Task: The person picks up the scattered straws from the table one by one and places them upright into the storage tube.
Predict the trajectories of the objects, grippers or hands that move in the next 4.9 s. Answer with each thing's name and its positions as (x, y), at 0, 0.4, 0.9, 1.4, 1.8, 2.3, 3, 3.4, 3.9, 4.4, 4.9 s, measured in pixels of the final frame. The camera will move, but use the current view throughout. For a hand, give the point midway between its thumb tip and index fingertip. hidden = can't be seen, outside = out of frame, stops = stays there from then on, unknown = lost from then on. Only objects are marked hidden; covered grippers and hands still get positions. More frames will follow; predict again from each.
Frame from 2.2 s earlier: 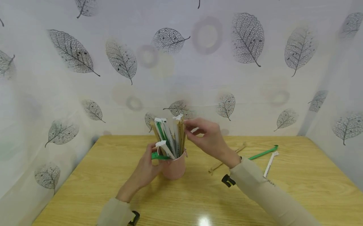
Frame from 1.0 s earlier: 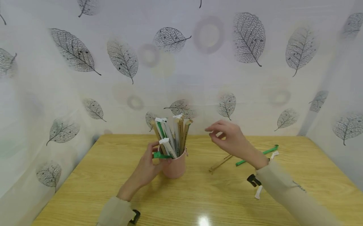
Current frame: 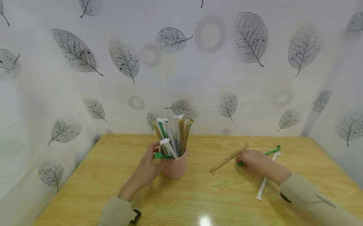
green paper-wrapped straw: (259, 156) (255, 152) (234, 143) (208, 134) (195, 126) (189, 136) (182, 145) stops
right hand: (240, 166) (233, 152) (222, 133) (210, 115) (205, 107) (194, 118) (180, 136) (182, 136) (190, 137) (213, 161) (219, 169)

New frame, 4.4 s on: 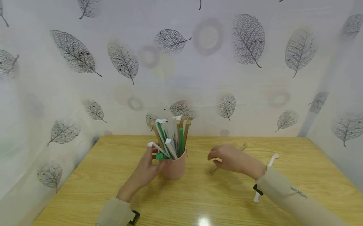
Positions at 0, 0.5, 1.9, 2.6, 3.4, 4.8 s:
brown paper-wrapped straw: (228, 159) (229, 160) (215, 141) (193, 125) (184, 137) (180, 141)
right hand: (211, 161) (218, 169) (209, 130) (195, 109) (182, 127) (183, 141)

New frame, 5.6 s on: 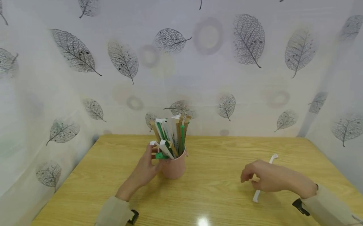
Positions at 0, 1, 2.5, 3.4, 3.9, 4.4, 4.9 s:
white paper-wrapped straw: (264, 178) (261, 176) (201, 131) (182, 134) (181, 141) stops
right hand: (246, 184) (249, 187) (205, 115) (187, 118) (181, 133) (181, 140) (183, 136)

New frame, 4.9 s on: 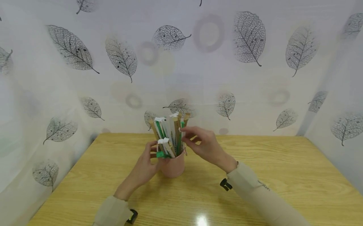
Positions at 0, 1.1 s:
left hand: (163, 149) (143, 165)
right hand: (182, 136) (233, 150)

